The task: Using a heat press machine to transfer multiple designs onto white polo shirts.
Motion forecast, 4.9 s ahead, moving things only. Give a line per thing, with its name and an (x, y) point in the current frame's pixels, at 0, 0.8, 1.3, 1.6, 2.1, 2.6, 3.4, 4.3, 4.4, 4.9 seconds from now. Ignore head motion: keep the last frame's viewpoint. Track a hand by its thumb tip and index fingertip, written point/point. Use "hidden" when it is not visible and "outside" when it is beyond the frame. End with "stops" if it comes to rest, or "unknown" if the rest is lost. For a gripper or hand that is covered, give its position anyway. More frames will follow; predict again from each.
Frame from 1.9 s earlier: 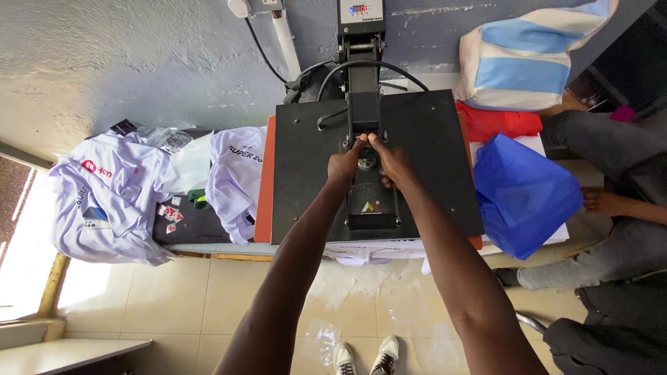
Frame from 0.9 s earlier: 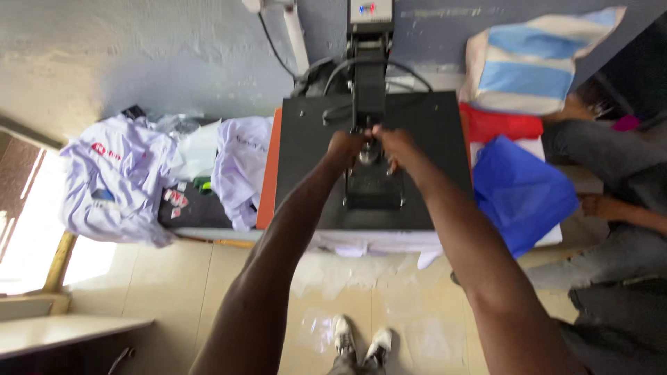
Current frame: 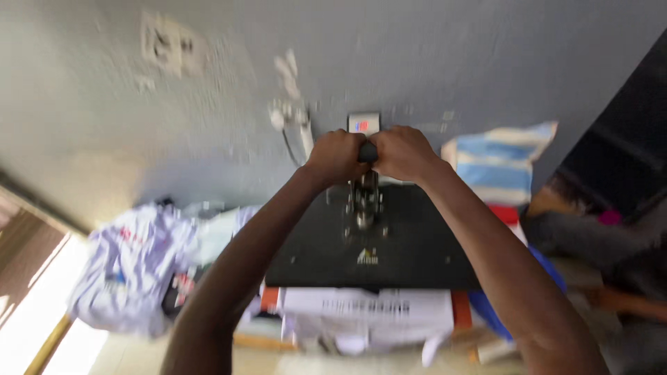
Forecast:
black heat press top plate with lever handle: (367, 224) (367, 189) (367, 201) (372, 211) (372, 211) hidden hidden hidden hidden hidden
white polo shirt with phone print: (365, 316) (365, 316) (365, 316) (365, 316) (369, 266) (367, 268) (377, 287) (372, 278) (371, 276) (368, 271)
left hand: (364, 166)/(361, 154) (359, 27)/(359, 21) (356, 53)/(365, 3) (366, 165)/(376, 152) (334, 318)/(336, 298) (312, 322)/(304, 299) (299, 332)/(291, 334) (321, 314)/(321, 285) (325, 314)/(327, 284) (331, 320)/(335, 290)
right hand: (368, 161)/(381, 166) (378, 19)/(382, 21) (381, 41)/outside (381, 169)/(382, 177) (445, 311)/(441, 301) (428, 338)/(435, 334) (467, 329)/(477, 333) (416, 310)/(411, 306) (430, 301)/(425, 295) (372, 296)/(369, 291)

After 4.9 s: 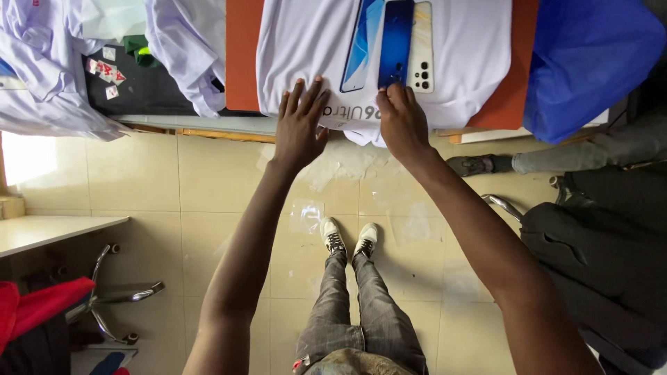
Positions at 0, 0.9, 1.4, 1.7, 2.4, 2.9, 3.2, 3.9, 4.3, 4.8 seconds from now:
white polo shirt with phone print: (380, 63) (380, 56) (380, 58) (374, 61) (376, 71) (373, 76) (374, 74) (372, 71) (376, 71) (383, 69)
clear transfer film sheet: (388, 48) (388, 48) (388, 48) (388, 48) (388, 48) (387, 58) (388, 53) (415, 55) (384, 53) (389, 51)
left hand: (324, 133)/(330, 93) (322, 130)/(328, 90) (323, 132)/(331, 97) (321, 133)/(326, 100) (328, 146)/(325, 119) (342, 143)/(340, 106) (328, 139)/(330, 106) (330, 137)/(331, 107) (351, 138)/(345, 100) (391, 126)/(399, 112)
right hand: (384, 101)/(380, 94) (391, 91)/(390, 84) (340, 95)/(339, 90) (347, 96)/(342, 86) (363, 116)/(359, 113) (350, 117)/(357, 107) (372, 99)/(373, 102) (461, 69)/(462, 71) (427, 92)/(423, 94) (465, 101)/(466, 103)

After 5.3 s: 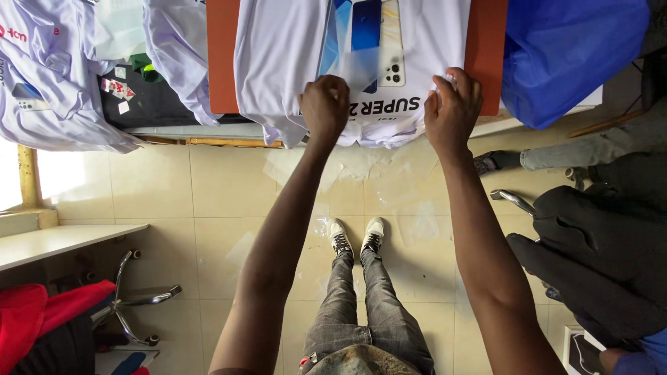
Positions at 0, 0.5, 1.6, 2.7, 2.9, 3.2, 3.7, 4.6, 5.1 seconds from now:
white polo shirt with phone print: (350, 65) (352, 61) (351, 63) (356, 65) (357, 59) (361, 121) stops
clear transfer film sheet: (360, 52) (341, 37) (386, 212) hidden hidden hidden hidden hidden hidden
left hand: (339, 87)/(347, 92) (291, 64)/(296, 79) (272, 113)/(262, 89) (273, 113)/(253, 87) (279, 123)/(254, 82) (308, 116)/(306, 95) unknown
right hand: (433, 94)/(432, 78) (434, 95)/(433, 80) (450, 95)/(457, 99) (440, 99)/(454, 77) (451, 99)/(473, 83) (456, 85)/(443, 55) unknown

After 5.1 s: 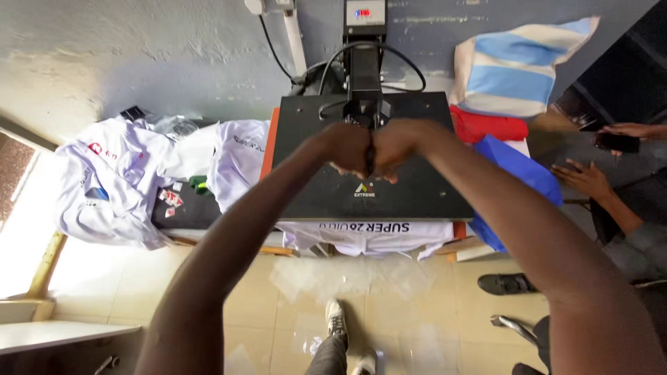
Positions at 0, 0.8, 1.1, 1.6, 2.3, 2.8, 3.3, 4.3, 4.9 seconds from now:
black heat press top plate with lever handle: (365, 151) (366, 152) (370, 152) (367, 155) (369, 157) (368, 149) (369, 118) (375, 123) (375, 123)
white polo shirt with phone print: (365, 236) (365, 236) (365, 236) (365, 236) (365, 236) (365, 236) (365, 236) (365, 236) (364, 187)
left hand: (369, 175)/(362, 172) (363, 195)/(358, 196) (362, 175)/(358, 150) (364, 125)/(355, 156) (359, 122)/(351, 112) (372, 132)/(358, 153) outside (364, 88)/(374, 73) (307, 235)/(305, 235)
right hand: (373, 183)/(382, 184) (369, 207)/(377, 202) (352, 181)/(357, 175) (369, 128)/(372, 162) (374, 115)/(379, 148) (358, 150)/(378, 155) outside (369, 102)/(367, 100) (443, 235)/(444, 232)

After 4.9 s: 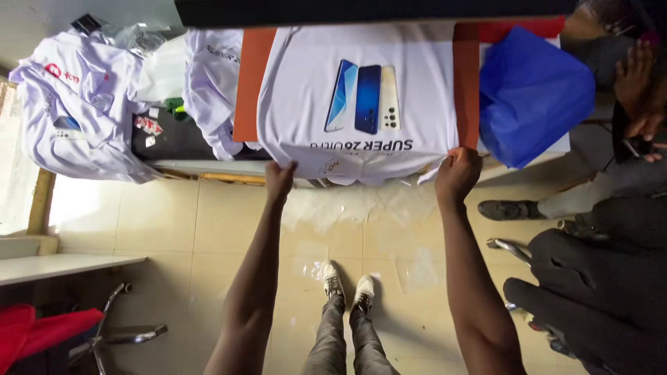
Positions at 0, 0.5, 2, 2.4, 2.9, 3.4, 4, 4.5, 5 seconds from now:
white polo shirt with phone print: (360, 104) (306, 211) (352, 159) (368, 148) (364, 142) (359, 115) stops
left hand: (296, 163)/(294, 163) (317, 207)/(312, 201) (297, 136)/(300, 140) (233, 132)/(253, 114) (190, 143)/(189, 134) (248, 52)/(220, 35) (270, 107)/(257, 97) (314, 107)/(305, 83) (313, 118)/(310, 96)
right hand: (449, 158)/(451, 154) (372, 161)/(368, 169) (398, 178)/(402, 166) (465, 148)/(465, 120) (526, 125)/(528, 123) (478, 65)/(492, 57) (463, 116)/(470, 115) (386, 109)/(403, 84) (362, 133)/(374, 107)

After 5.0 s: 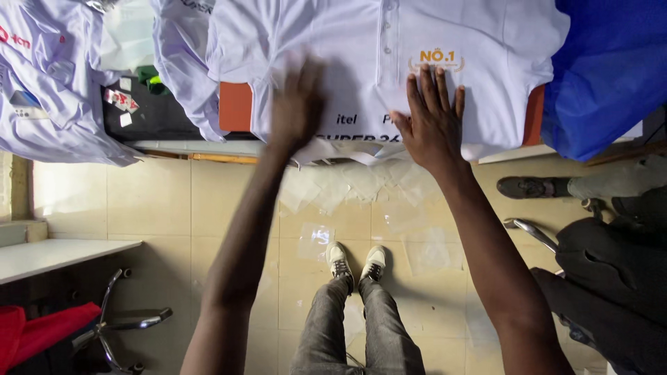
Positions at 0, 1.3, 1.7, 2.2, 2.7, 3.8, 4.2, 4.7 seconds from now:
small red letter decal: hidden hidden hidden hidden hidden (116, 103) (275, 129) (373, 120)
left hand: (325, 93)/(321, 61) (329, 149)/(322, 88) (314, 161)/(296, 111) (169, 179)/(164, 174) (109, 143)/(107, 137) (111, 105)/(114, 104) (262, 138)/(258, 130) (349, 149)/(355, 132)
right hand: (393, 113)/(409, 76) (392, 123)/(414, 86) (352, 146)/(377, 108) (165, 177)/(163, 173) (130, 146)/(129, 143) (112, 97)/(121, 92) (290, 125)/(291, 118) (380, 114)/(386, 109)

